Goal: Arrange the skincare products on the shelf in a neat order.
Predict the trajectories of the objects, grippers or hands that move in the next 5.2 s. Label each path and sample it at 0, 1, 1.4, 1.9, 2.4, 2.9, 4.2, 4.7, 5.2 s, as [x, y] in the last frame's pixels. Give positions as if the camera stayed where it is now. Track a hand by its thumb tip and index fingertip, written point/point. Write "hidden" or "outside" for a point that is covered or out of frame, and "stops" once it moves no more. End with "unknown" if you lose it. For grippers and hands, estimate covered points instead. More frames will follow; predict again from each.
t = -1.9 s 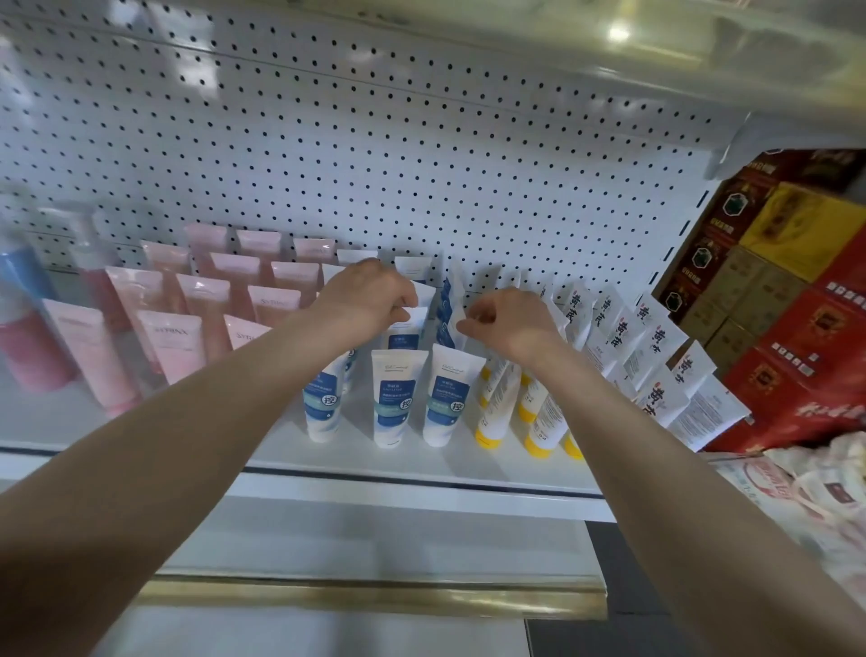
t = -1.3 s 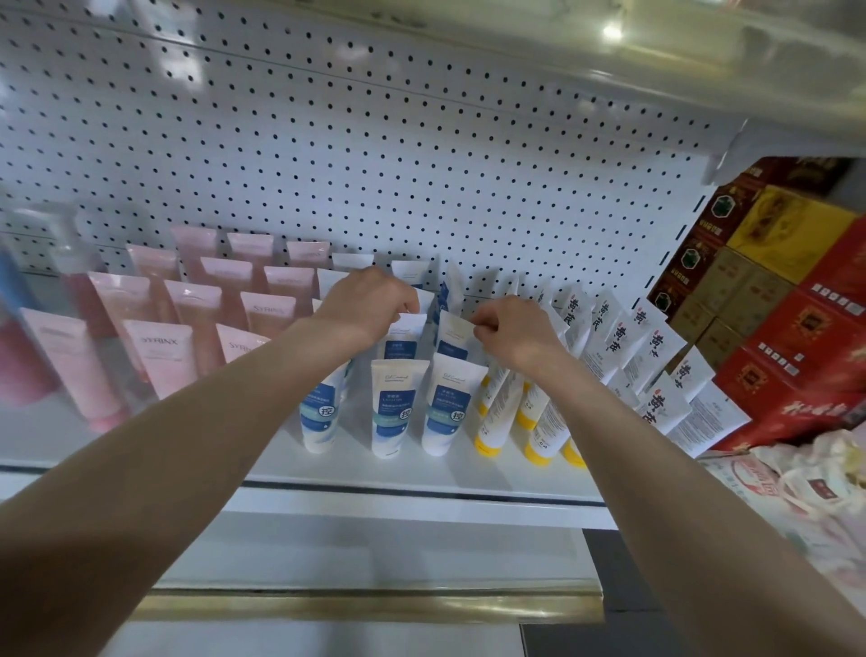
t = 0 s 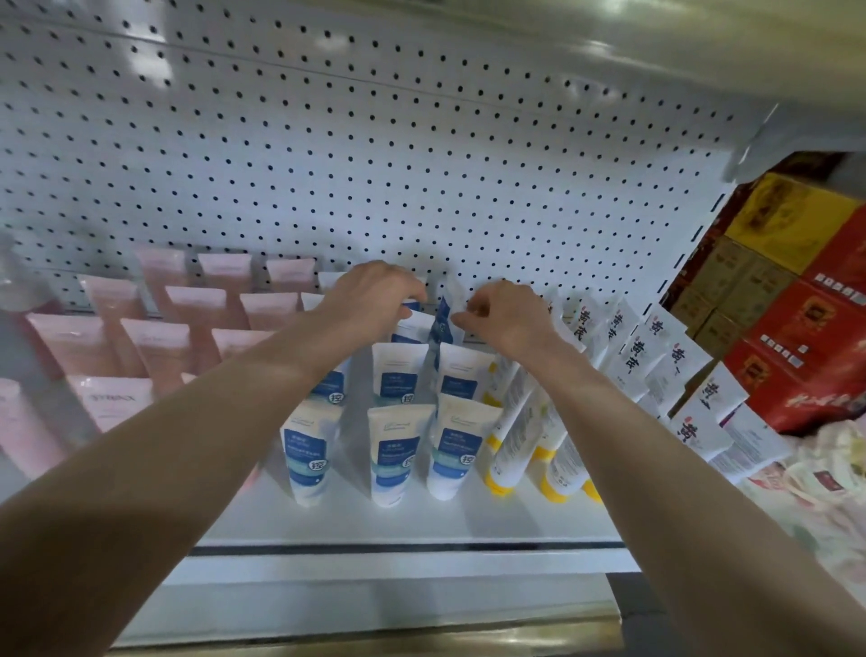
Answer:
white tube with blue label: [445, 325] [460, 333] [464, 328] stops
white tube with yellow cap: [567, 467] [567, 467] [567, 467] [567, 467] [567, 467] [567, 467] [574, 445] [565, 457] [577, 450]
left hand: [405, 301]/[422, 290] [409, 301]/[415, 303] [394, 267]/[412, 257] [382, 271]/[397, 277] [382, 273]/[402, 273] [406, 269]/[427, 257] [564, 414]/[563, 389] [538, 411]/[553, 389] [543, 420]/[559, 415]
right hand: [456, 313]/[468, 317] [480, 311]/[468, 314] [473, 278]/[468, 279] [466, 292]/[463, 294] [476, 285]/[460, 282] [484, 283]/[464, 268] [652, 429]/[603, 404] [605, 436]/[593, 421] [609, 426]/[599, 416]

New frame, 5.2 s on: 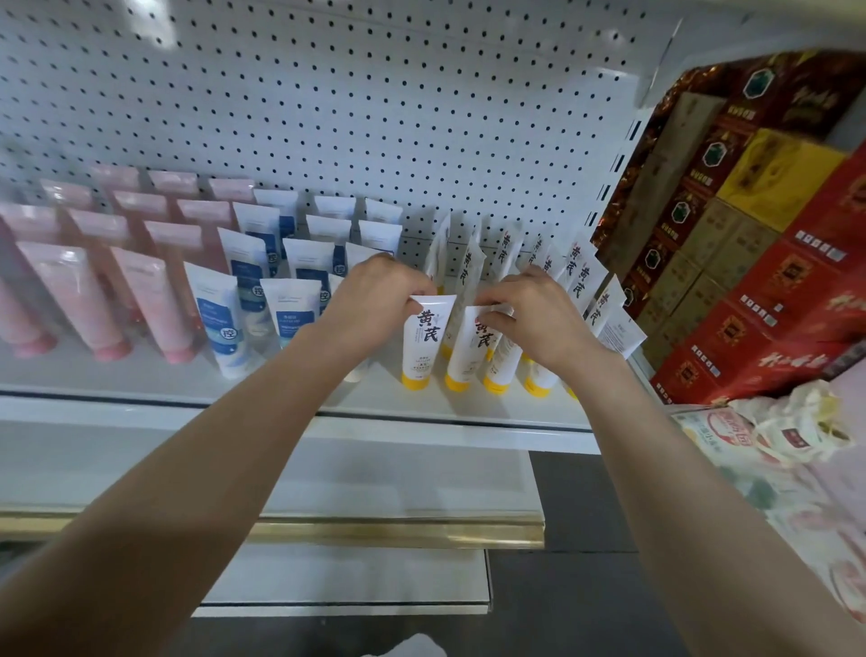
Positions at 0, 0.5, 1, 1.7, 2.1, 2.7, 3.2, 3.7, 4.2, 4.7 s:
white tube with yellow cap: [449, 308] [449, 308] [449, 308] [469, 290] [465, 287] [471, 289] stops
left hand: [418, 302]/[435, 300] [415, 304]/[429, 302] [422, 275]/[431, 273] [446, 258]/[439, 254] [433, 254]/[439, 259] [420, 246]/[441, 251] [421, 251]/[438, 259] [436, 217]/[432, 224] [442, 241]/[423, 242] [428, 231]/[427, 237]
right hand: [482, 314]/[477, 306] [486, 314]/[475, 305] [488, 279]/[474, 281] [477, 276]/[463, 272] [470, 275]/[464, 267] [472, 272]/[469, 271] [472, 271]/[473, 273] [481, 217]/[480, 223] [471, 246]/[480, 244] [482, 243]/[479, 245]

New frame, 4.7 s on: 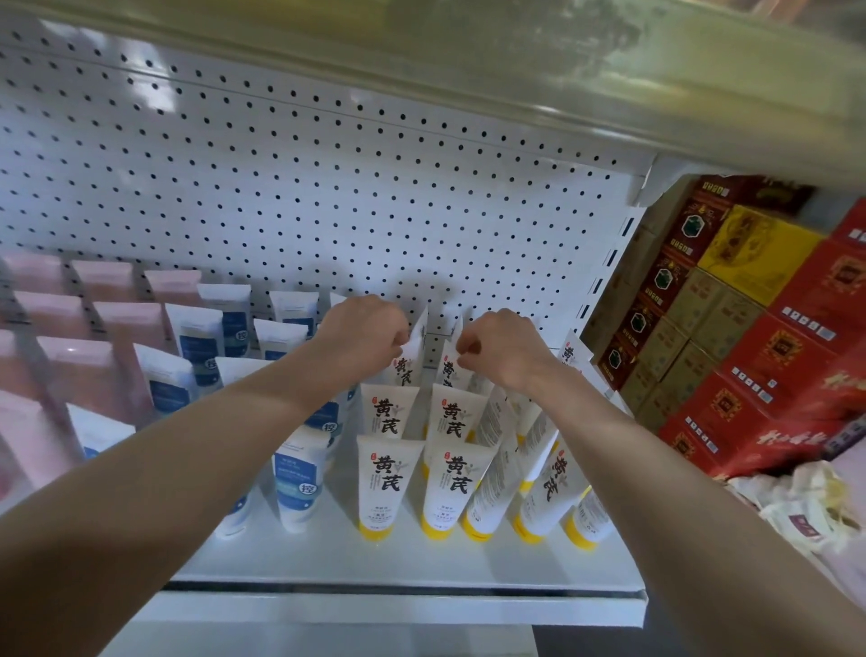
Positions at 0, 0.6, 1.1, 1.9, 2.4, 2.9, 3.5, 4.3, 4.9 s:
white tube with yellow cap: hidden hidden [491, 341] [491, 341] [491, 341] [491, 341] [491, 341] [502, 345] [507, 349]
left hand: [399, 340]/[397, 346] [384, 335]/[402, 345] [411, 314]/[405, 327] [409, 314]/[401, 324] [387, 317]/[405, 316] [386, 306]/[405, 315] [425, 301]/[441, 311] [486, 316]/[511, 316] [496, 326]/[509, 328]
right hand: [462, 353]/[458, 353] [476, 351]/[459, 353] [482, 312]/[473, 311] [452, 323]/[470, 323] [480, 327]/[466, 325] [489, 324]/[464, 325] [516, 304]/[498, 305] [534, 324]/[541, 330] [534, 328]/[539, 337]

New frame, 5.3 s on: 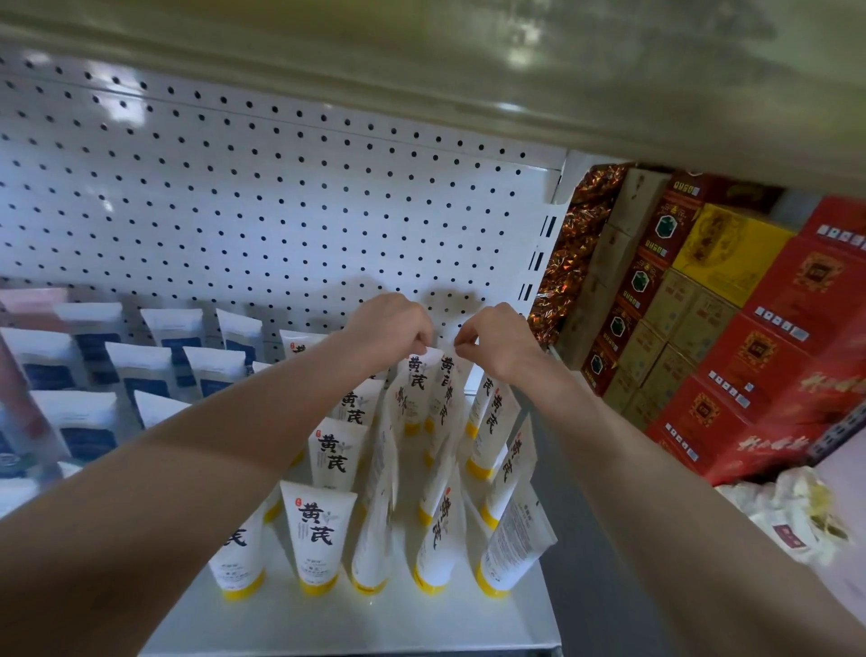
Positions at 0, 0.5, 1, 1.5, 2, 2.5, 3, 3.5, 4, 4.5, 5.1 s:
white tube with yellow cap: [447, 413] [447, 413] [447, 413] [447, 413] [451, 407] [457, 403] [462, 411] [469, 426] [452, 422] stops
white tube with yellow cap: [384, 458] [384, 458] [384, 458] [384, 458] [384, 458] [384, 458] [384, 458] [384, 458] [387, 449] [395, 456] [402, 447]
left hand: [415, 346]/[421, 349] [420, 340]/[417, 344] [412, 334]/[421, 336] [419, 360]/[402, 364] [402, 372]/[410, 357] [393, 370]/[413, 363] [387, 371]/[419, 371] [407, 385]/[419, 376] [381, 425]/[409, 421] [402, 416]/[389, 431] [389, 406]/[414, 404]
right hand: [457, 344]/[450, 349] [466, 339]/[455, 341] [466, 347]/[456, 346] [446, 359]/[453, 362] [448, 374]/[447, 361] [468, 372]/[449, 365] [473, 374]/[447, 369] [469, 391]/[451, 376] [465, 431]/[448, 417] [456, 433]/[446, 428] [459, 424]/[447, 423]

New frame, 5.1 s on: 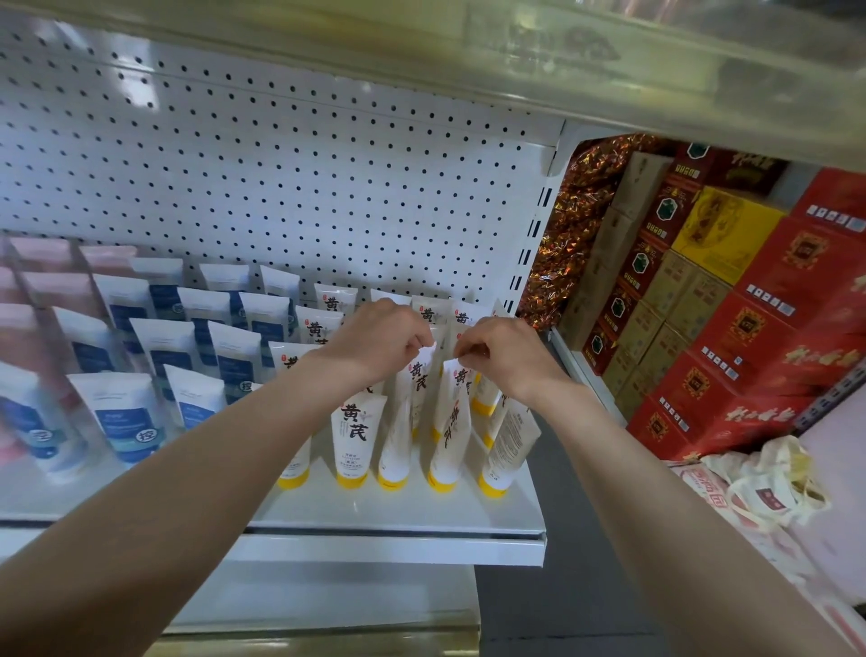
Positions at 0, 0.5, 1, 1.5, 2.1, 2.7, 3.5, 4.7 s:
white tube with yellow cap: [395, 444] [395, 444] [395, 444] [394, 452] [412, 430] [410, 431] [404, 441] [404, 441]
left hand: [409, 338]/[429, 338] [411, 338]/[431, 338] [431, 370]/[415, 348] [414, 408]/[394, 404] [406, 382]/[423, 380] [406, 381]/[423, 376] [476, 399]/[479, 402] [457, 342]/[471, 341]
right hand: [465, 356]/[455, 355] [461, 352]/[453, 349] [456, 372]/[459, 368] [457, 407]/[475, 412] [484, 400]/[470, 397] [490, 394]/[475, 396] [527, 422]/[517, 412] [534, 363]/[535, 368]

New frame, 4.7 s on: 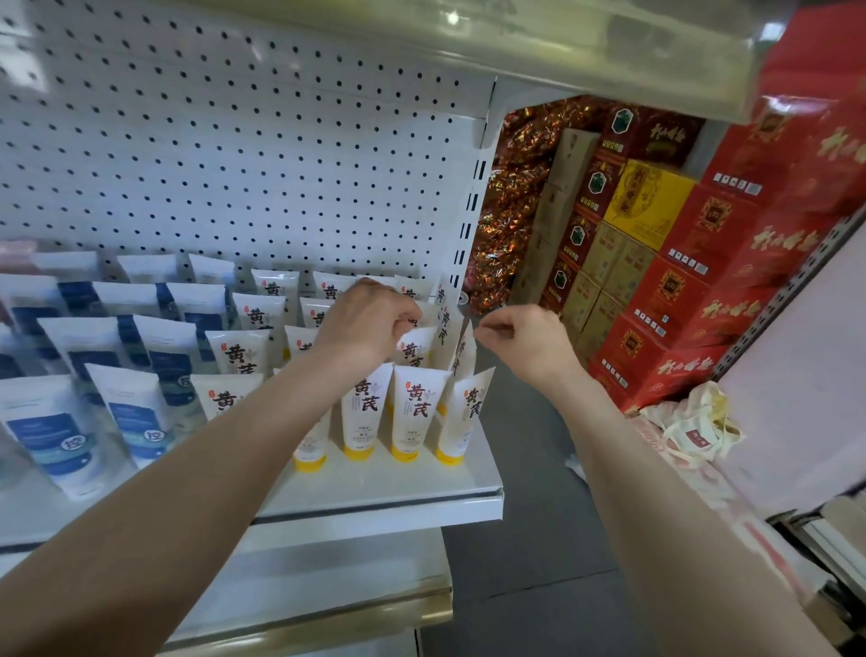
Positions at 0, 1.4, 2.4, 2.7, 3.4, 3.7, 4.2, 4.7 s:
left hand: [404, 314]/[418, 312] [402, 319]/[407, 330] [405, 296]/[420, 300] [398, 294]/[422, 297] [388, 268]/[417, 270] [387, 268]/[412, 265] [387, 270]/[411, 268] [395, 277]/[414, 269]
right hand: [480, 328]/[481, 333] [476, 313]/[464, 321] [466, 302]/[455, 299] [468, 300]/[455, 300] [446, 279]/[452, 281] [448, 281]/[450, 285] [459, 279]/[447, 280] [457, 280]/[445, 276]

